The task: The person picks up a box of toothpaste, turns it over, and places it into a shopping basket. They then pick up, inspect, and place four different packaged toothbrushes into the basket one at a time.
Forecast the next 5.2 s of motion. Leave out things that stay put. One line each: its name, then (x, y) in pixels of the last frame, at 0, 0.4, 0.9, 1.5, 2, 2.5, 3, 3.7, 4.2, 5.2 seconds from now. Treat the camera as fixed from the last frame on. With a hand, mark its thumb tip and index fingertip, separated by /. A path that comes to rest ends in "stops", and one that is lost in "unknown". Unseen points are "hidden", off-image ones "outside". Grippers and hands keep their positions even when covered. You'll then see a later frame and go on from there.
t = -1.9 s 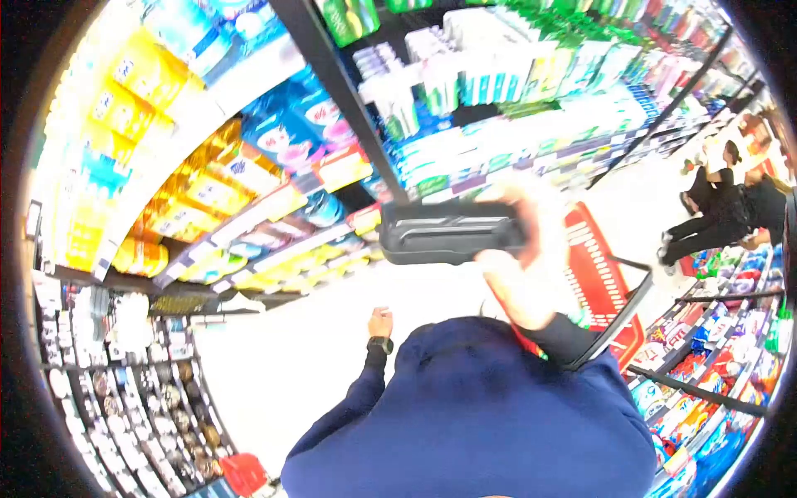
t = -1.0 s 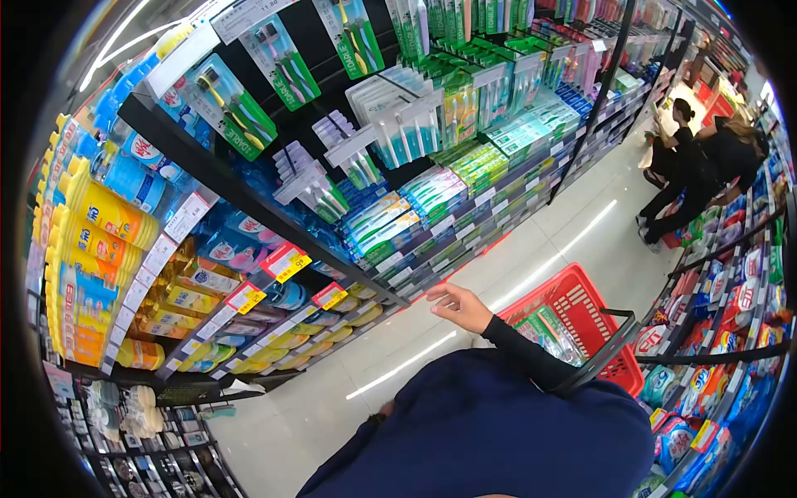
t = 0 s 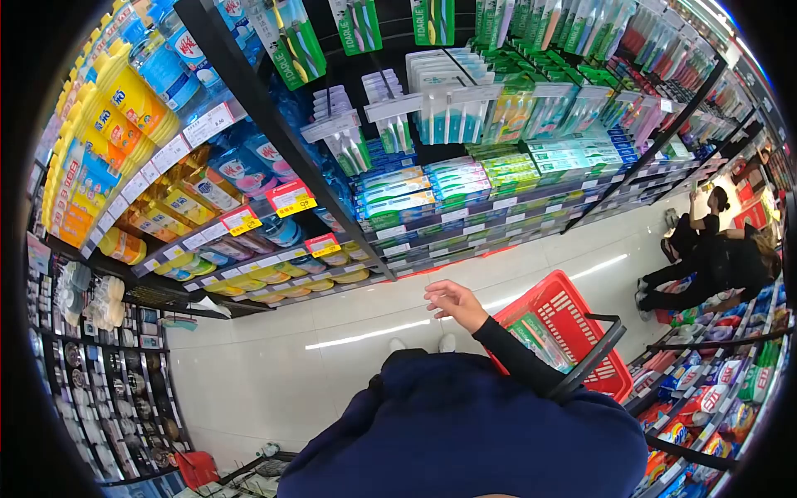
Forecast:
red shopping basket: (560, 339) (570, 340) (575, 345) (574, 312) (610, 268) (611, 245) (622, 242) (625, 246) (622, 235) (625, 230)
green Darlie toothpaste box: (518, 184) (518, 184) (518, 184) (518, 184) (518, 184) (518, 184) (518, 181) (529, 209) (524, 197) (528, 194)
left hand: (388, 373)/(390, 367) (381, 395)/(382, 391) (360, 350)/(364, 355) (446, 241)/(446, 234) (486, 220)/(501, 222) (482, 205)/(487, 194) (502, 184)/(504, 174) (520, 219)/(508, 211) (490, 192)/(491, 182) (494, 192)/(490, 180)
right hand: (433, 298)/(428, 290) (444, 308)/(436, 301) (456, 286)/(450, 280) (447, 243)/(442, 244) (498, 215)/(486, 213) (508, 236)/(504, 237) (521, 231)/(515, 231) (560, 198)/(564, 184) (557, 183)/(549, 173) (570, 176)/(557, 164)

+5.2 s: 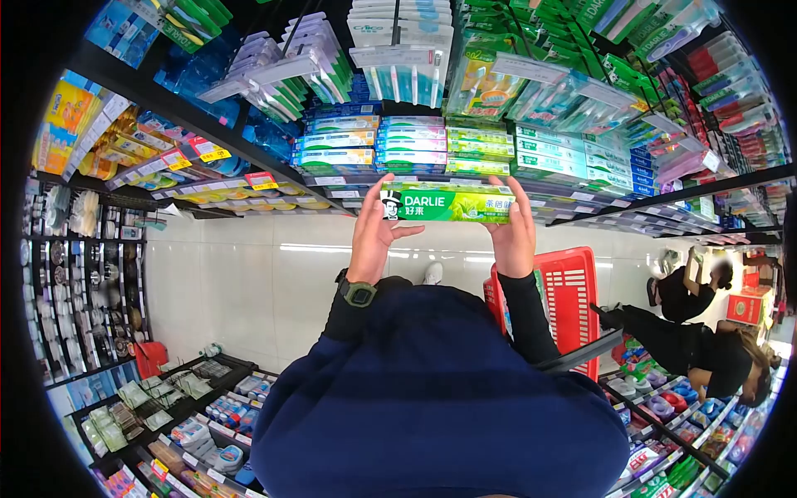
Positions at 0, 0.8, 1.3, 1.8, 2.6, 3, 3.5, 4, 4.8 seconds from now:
right hand: (515, 202)/(509, 177) (524, 210)/(516, 179) (517, 212)/(513, 181) (512, 221)/(505, 185) (515, 219)/(508, 186) (516, 222)/(509, 188) (514, 217)/(507, 186) (516, 213)/(507, 187) (506, 216)/(508, 188)

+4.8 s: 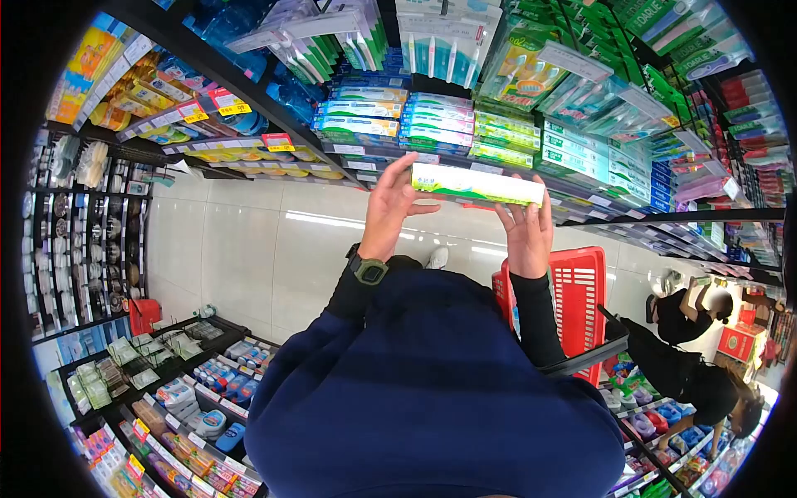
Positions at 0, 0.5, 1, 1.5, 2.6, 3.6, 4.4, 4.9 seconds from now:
left hand: (412, 183)/(418, 158) (419, 188)/(422, 158) (418, 192)/(421, 160) (415, 188)/(419, 155) (419, 203)/(419, 173) (414, 199)/(417, 170) stops

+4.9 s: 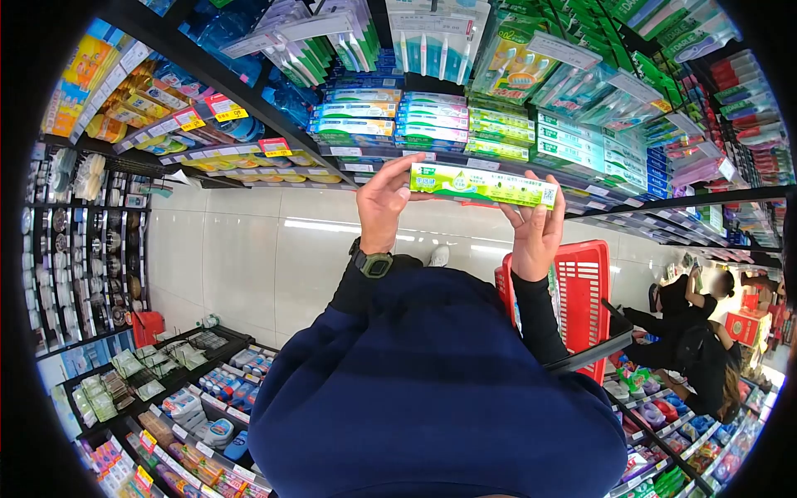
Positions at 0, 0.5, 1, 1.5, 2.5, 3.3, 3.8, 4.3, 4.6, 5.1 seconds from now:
red shopping basket: (569, 305) (568, 304) (569, 302) (569, 299) (577, 301) (559, 273) (546, 294) (554, 285) (568, 275) (621, 270)
green Darlie toothpaste box: (483, 186) (484, 186) (485, 184) (485, 184) (486, 191) (482, 178) (480, 186) (492, 159) (499, 157) (504, 148)
left hand: (407, 189)/(416, 158) (411, 189)/(416, 156) (414, 189)/(417, 154) (415, 190)/(418, 156) (441, 202)/(443, 174) (428, 157)/(434, 141) (443, 181)/(451, 150) (460, 145)/(463, 127) (480, 150)/(487, 129) (499, 148)/(505, 135)
right hand: (542, 204)/(551, 176) (541, 202)/(551, 175) (544, 200)/(552, 173) (546, 196)/(552, 169) (547, 195)/(550, 170) (532, 171)/(540, 147) (526, 177)/(525, 172) (537, 160)/(534, 160) (541, 158)/(544, 159) (588, 169)/(584, 162)

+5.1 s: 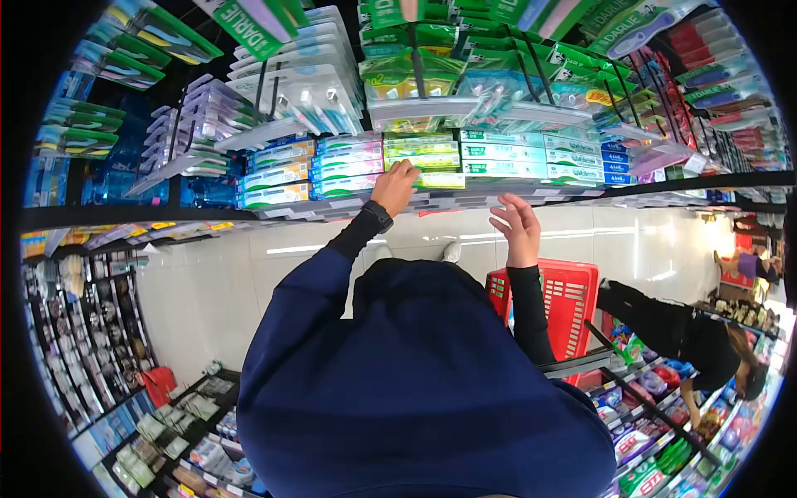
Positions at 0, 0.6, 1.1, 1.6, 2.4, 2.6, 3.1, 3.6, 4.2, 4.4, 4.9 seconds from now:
red shopping basket: (554, 316) (591, 299) (573, 320) (555, 346) (546, 335) (558, 334) (603, 338) (627, 329) (618, 304) (617, 293) (624, 295)
left hand: (414, 190)/(418, 175) (418, 188)/(422, 174) (417, 193)/(422, 179) (582, 328)/(583, 344) (581, 375)/(570, 388) (595, 365)/(586, 378) (633, 358)/(630, 366) (646, 341)/(650, 334) (611, 318)/(607, 322) (588, 297)/(584, 301) (569, 274)/(571, 275)
right hand: (510, 206)/(507, 195) (490, 242)/(484, 237) (421, 307)/(414, 308) (383, 349)/(378, 351) (371, 345)/(365, 346) (383, 338)/(377, 339) (468, 315)/(459, 316) (532, 322)/(526, 326) (527, 305)/(521, 307) (523, 274)/(516, 274) (550, 250)/(543, 251)

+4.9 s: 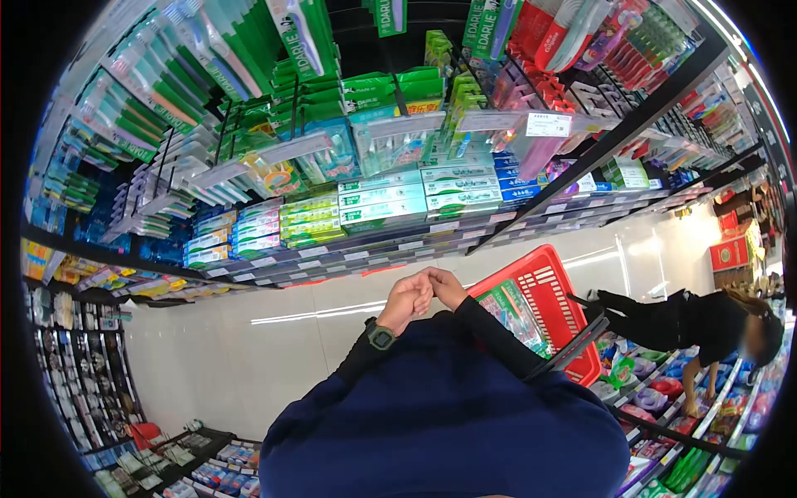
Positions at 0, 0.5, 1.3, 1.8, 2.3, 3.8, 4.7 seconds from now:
red shopping basket: (533, 311) (552, 310) (568, 286) (584, 288) (598, 290) stops
purple Colgate toothbrush pack: (538, 152) (538, 152) (548, 143) (550, 174) (509, 244) (498, 225) (499, 223)
left hand: (424, 294)/(421, 294) (465, 281)/(470, 278) (556, 155)/(539, 142) (559, 183)/(547, 169) (516, 252)/(508, 237) (505, 294)/(503, 287) (507, 288)/(504, 282)
right hand: (425, 277)/(417, 280) (425, 297)/(419, 299) (431, 302)/(423, 291) (495, 239)/(485, 236) (520, 232)/(513, 220) (508, 236)/(501, 224) (509, 232)/(502, 224)

